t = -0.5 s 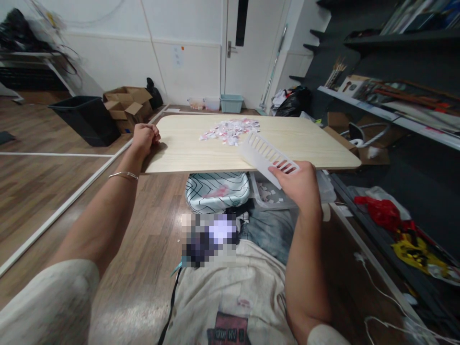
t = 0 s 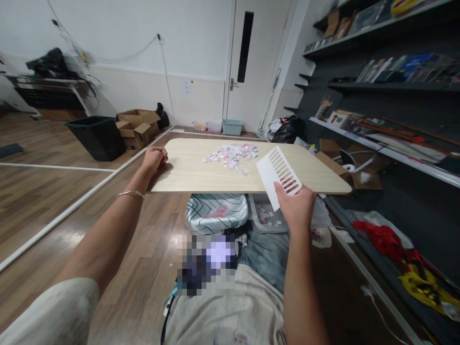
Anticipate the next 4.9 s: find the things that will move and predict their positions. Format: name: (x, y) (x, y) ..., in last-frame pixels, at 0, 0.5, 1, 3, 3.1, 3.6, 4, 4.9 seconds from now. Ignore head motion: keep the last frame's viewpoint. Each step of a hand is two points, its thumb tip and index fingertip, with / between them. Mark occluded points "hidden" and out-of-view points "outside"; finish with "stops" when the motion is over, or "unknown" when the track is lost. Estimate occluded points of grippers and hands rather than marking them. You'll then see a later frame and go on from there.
white slotted plastic scraper: (278, 177) (269, 173) (268, 179) (267, 187) stops
right hand: (273, 183)/(276, 191) (270, 177)/(271, 183) (269, 178)/(271, 183) (269, 183)/(275, 188) stops

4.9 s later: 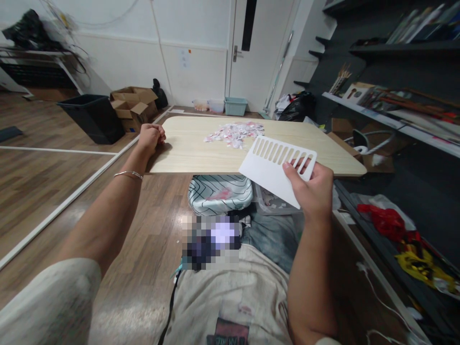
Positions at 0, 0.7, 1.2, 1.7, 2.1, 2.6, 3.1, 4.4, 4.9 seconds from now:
white slotted plastic scraper: (278, 169) (286, 154) (278, 161) (277, 166) (277, 166) (275, 167) (280, 164) stops
right hand: (278, 162)/(286, 170) (288, 154)/(290, 162) (280, 156)/(282, 161) (279, 158)/(283, 165) (280, 160)/(283, 165) (275, 160)/(283, 168) (280, 158)/(286, 165) (283, 157)/(288, 166) (284, 157)/(289, 165)

